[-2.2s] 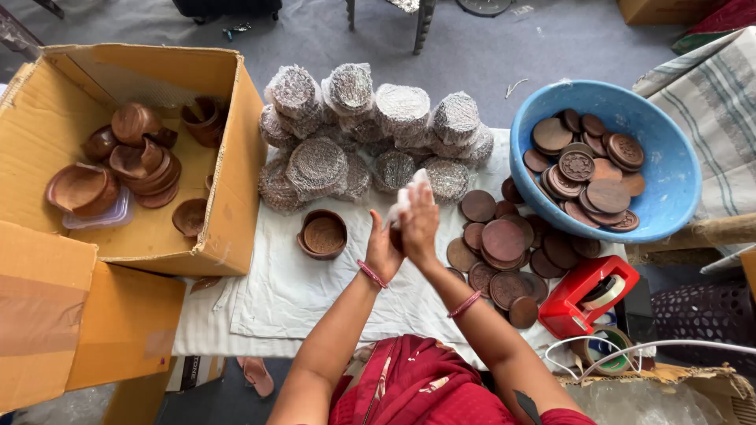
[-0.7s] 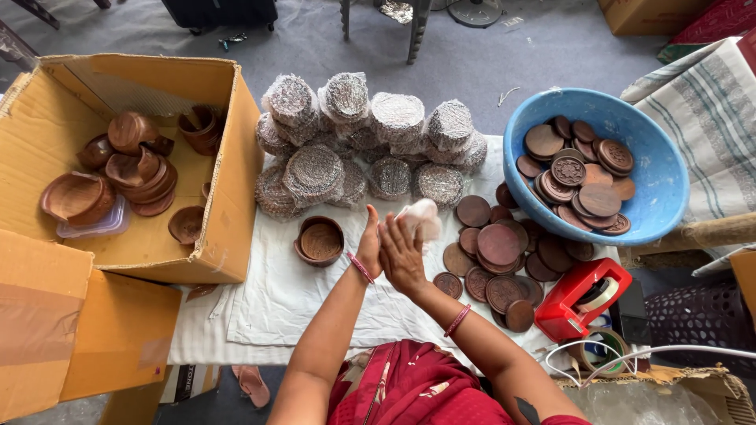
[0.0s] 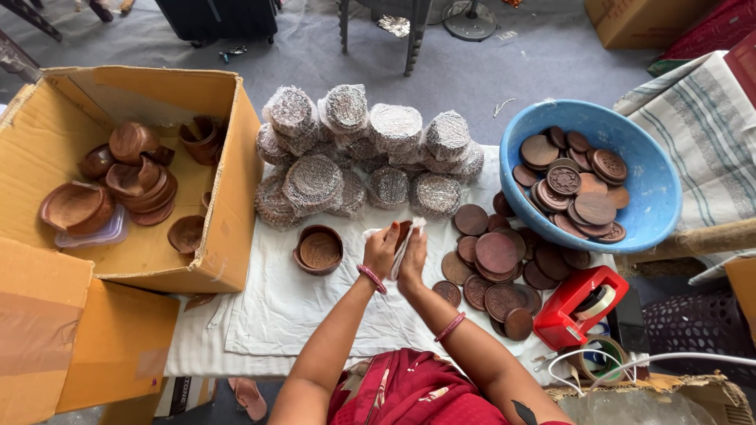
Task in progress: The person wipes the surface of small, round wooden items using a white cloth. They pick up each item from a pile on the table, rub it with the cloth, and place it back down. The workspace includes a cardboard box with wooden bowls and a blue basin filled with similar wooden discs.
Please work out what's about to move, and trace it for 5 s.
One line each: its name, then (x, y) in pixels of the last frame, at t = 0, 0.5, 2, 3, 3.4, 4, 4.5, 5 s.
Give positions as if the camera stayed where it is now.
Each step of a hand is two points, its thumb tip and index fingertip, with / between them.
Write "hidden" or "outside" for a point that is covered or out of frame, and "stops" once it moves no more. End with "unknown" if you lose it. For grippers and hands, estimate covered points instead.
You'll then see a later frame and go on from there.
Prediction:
white wiping cloth: (408, 238) (387, 245) (408, 244) (414, 226) (413, 214) (403, 219) (410, 206) (413, 232)
orange-brown wooden disc: (402, 235) (386, 261) (390, 234) (401, 243) (397, 247) (398, 242) (399, 238) (391, 237)
left hand: (395, 223)/(403, 227) (395, 253)/(388, 244) (391, 237)/(390, 230) (395, 232)/(398, 217) (373, 231)/(404, 223) (361, 223)/(400, 211) (386, 223)/(404, 214) (397, 234)/(388, 223)
right hand: (418, 226)/(408, 224) (386, 250)/(396, 243) (419, 231)/(412, 232) (414, 225)/(431, 210) (400, 228)/(405, 203) (399, 234)/(406, 212) (409, 220)/(412, 205) (413, 220)/(397, 225)

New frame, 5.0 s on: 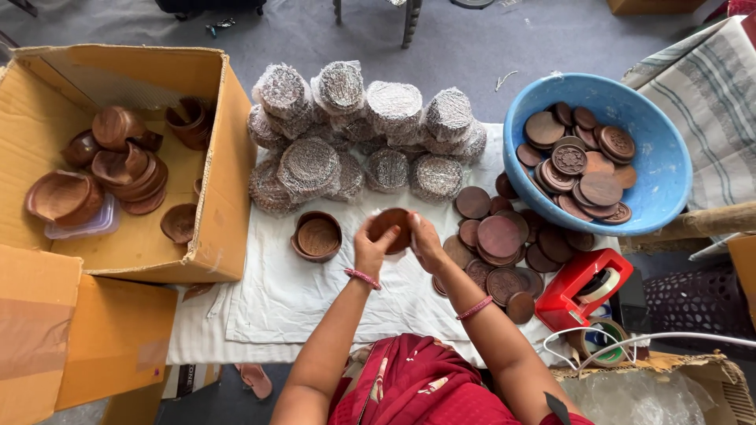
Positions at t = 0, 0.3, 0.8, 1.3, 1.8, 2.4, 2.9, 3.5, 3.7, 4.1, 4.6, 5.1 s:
white wiping cloth: (413, 224) (386, 222) (391, 224) (398, 204) (408, 213) (398, 231) (410, 214) (413, 223) (415, 208) (421, 219) (404, 231) (390, 224)
orange-brown wooden disc: (391, 230) (389, 232) (387, 236) (384, 240) (386, 233) (388, 239) (390, 244) (400, 244) (403, 244) (406, 236) (394, 237) (383, 238)
left hand: (397, 228)/(388, 216) (349, 211)/(381, 200) (349, 219)/(390, 210) (358, 217)/(393, 209) (363, 215)/(394, 205) (366, 215)/(398, 206) (382, 220)/(402, 212) (364, 216)/(401, 214) (375, 220)/(420, 215) (389, 224)/(407, 210) (370, 214)/(406, 219) (370, 215)/(394, 211)
right hand: (413, 213)/(397, 217) (373, 272)/(371, 243) (374, 245)/(364, 230) (389, 218)/(394, 198) (402, 226)/(410, 202) (374, 267)/(368, 240) (399, 236)/(398, 215) (387, 255)/(382, 234) (412, 227)/(416, 204) (427, 218)/(421, 209) (391, 262)/(390, 236) (393, 237)/(391, 219)

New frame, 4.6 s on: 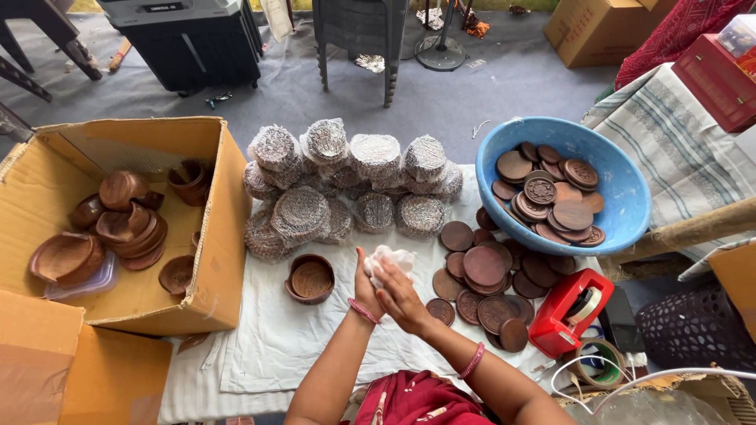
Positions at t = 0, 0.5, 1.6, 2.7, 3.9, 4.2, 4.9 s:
white wiping cloth: (389, 262) (376, 258) (386, 272) (397, 281) (392, 245) (398, 254) (393, 255)
left hand: (356, 249)/(390, 251) (356, 250)/(379, 245) (361, 261)/(387, 268) (369, 266)/(382, 266) (357, 253)/(393, 252) (351, 263)/(387, 261) (351, 262)/(382, 259)
right hand: (379, 293)/(376, 268) (380, 270)/(377, 253) (374, 296)/(372, 277) (389, 303)/(384, 291) (383, 262)/(390, 239) (379, 281)/(385, 255) (369, 285)/(371, 257)

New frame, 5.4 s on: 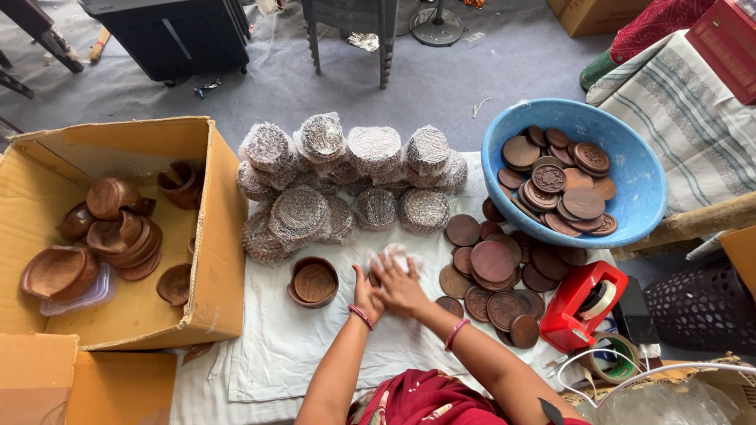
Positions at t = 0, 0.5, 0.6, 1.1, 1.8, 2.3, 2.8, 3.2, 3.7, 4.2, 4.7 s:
white wiping cloth: (396, 259) (405, 268) (392, 254) (392, 266) (398, 263) (496, 234) (493, 249) (463, 251) (394, 272) (392, 268) (395, 245)
orange-brown wooden disc: (377, 282) (390, 273) (392, 261) (389, 271) (386, 284) (314, 274) stops
reddish wooden disc: (491, 261) (491, 261) (491, 261) (491, 261) (491, 261) (491, 261) (486, 259) (437, 246) hidden hidden hidden
left hand: (352, 263)/(382, 258) (371, 260)/(375, 257) (372, 262)/(372, 257) (354, 271)/(382, 262) (369, 272)/(379, 266) (347, 296)/(329, 275) (402, 291)/(397, 272) (394, 267)/(402, 263) (351, 265)/(380, 260) (357, 264)/(383, 258) (376, 249)/(393, 247)
right hand: (373, 287)/(377, 257) (390, 266)/(392, 262) (393, 264)/(397, 253) (373, 297)/(374, 266) (400, 270)/(400, 258) (496, 238)/(499, 235) (472, 278)/(486, 254) (450, 240)/(454, 235) (370, 307)/(373, 276) (369, 302)/(373, 268) (384, 260)/(389, 238)

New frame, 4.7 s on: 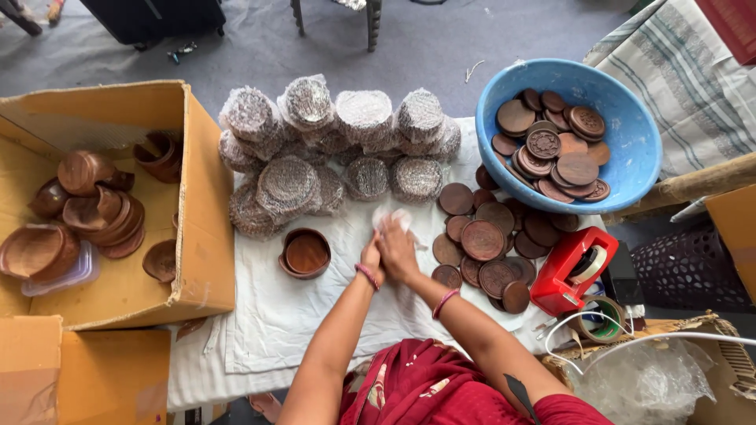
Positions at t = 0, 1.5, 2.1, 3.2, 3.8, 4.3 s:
white wiping cloth: (393, 222) (402, 233) (401, 243) (391, 234) (382, 238) (394, 240)
left hand: (374, 227)/(391, 224) (357, 241)/(382, 230) (360, 240)/(385, 234) (353, 241)/(379, 235) (344, 239)/(373, 233) (362, 237)/(382, 231)
right hand: (382, 238)/(387, 214) (383, 265)/(385, 234) (387, 277)/(384, 248) (372, 268)/(375, 235) (368, 277)/(366, 246) (393, 259)/(390, 235)

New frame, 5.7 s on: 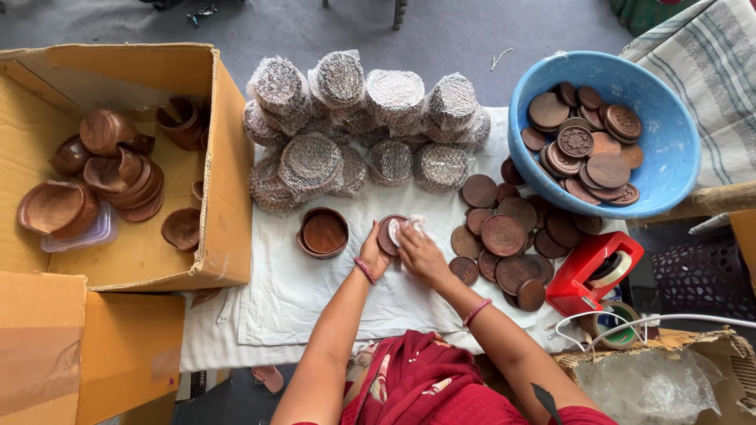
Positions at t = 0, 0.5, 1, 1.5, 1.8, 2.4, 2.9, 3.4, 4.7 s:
right hand: (397, 251)/(395, 231) (417, 251)/(408, 232) (394, 248)/(385, 238) (408, 234)/(399, 223) (402, 236)/(393, 221) (407, 235)/(398, 221) (422, 245)/(413, 238) (413, 237)/(404, 221) (390, 251)/(391, 223)

